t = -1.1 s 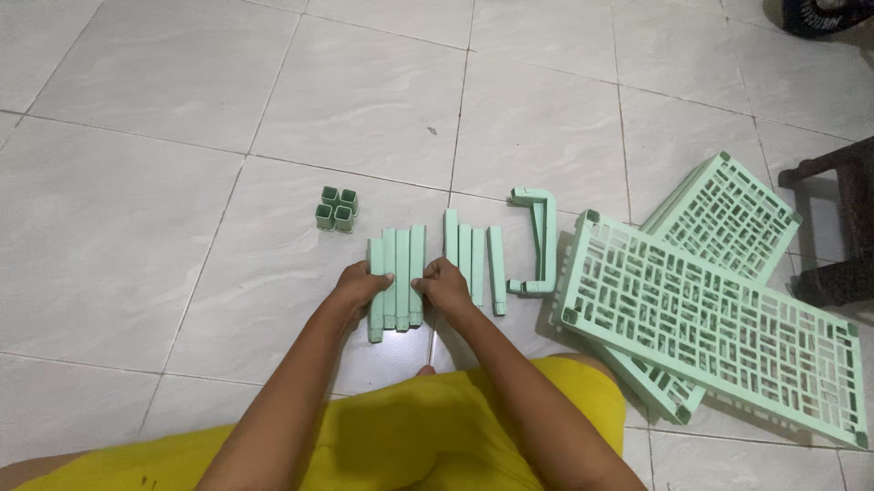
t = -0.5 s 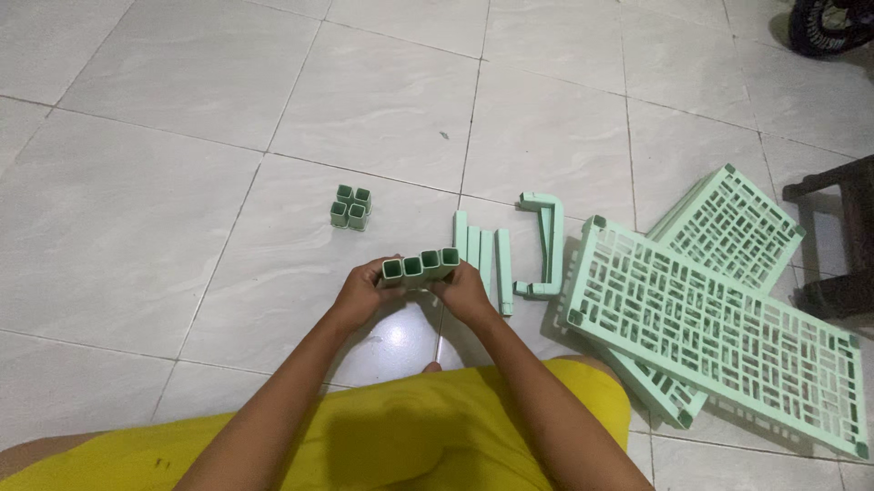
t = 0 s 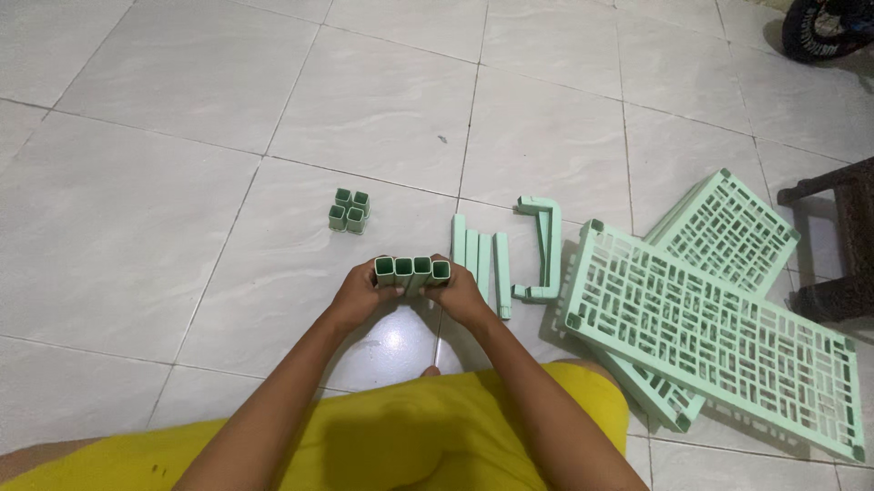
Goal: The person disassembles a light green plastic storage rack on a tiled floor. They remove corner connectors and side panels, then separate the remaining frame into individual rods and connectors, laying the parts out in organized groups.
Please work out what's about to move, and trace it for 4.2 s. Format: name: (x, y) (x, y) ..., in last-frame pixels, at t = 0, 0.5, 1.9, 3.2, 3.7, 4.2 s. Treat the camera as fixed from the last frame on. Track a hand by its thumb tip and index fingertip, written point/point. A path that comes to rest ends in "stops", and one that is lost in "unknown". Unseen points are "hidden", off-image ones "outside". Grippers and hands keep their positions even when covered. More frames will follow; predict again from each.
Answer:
bunch of four light green rods: (412, 274) (414, 263) (426, 218) (419, 208) stops
left hand: (402, 291)/(404, 273) (402, 274)/(397, 240) (412, 209)/(395, 197) (419, 213)/(415, 189) (479, 268)/(462, 236) (466, 281)/(455, 271)
right hand: (422, 292)/(419, 276) (423, 276)/(423, 262) (441, 214)/(453, 202) (462, 211)/(466, 201) (509, 265)/(519, 255) (493, 278)/(496, 272)

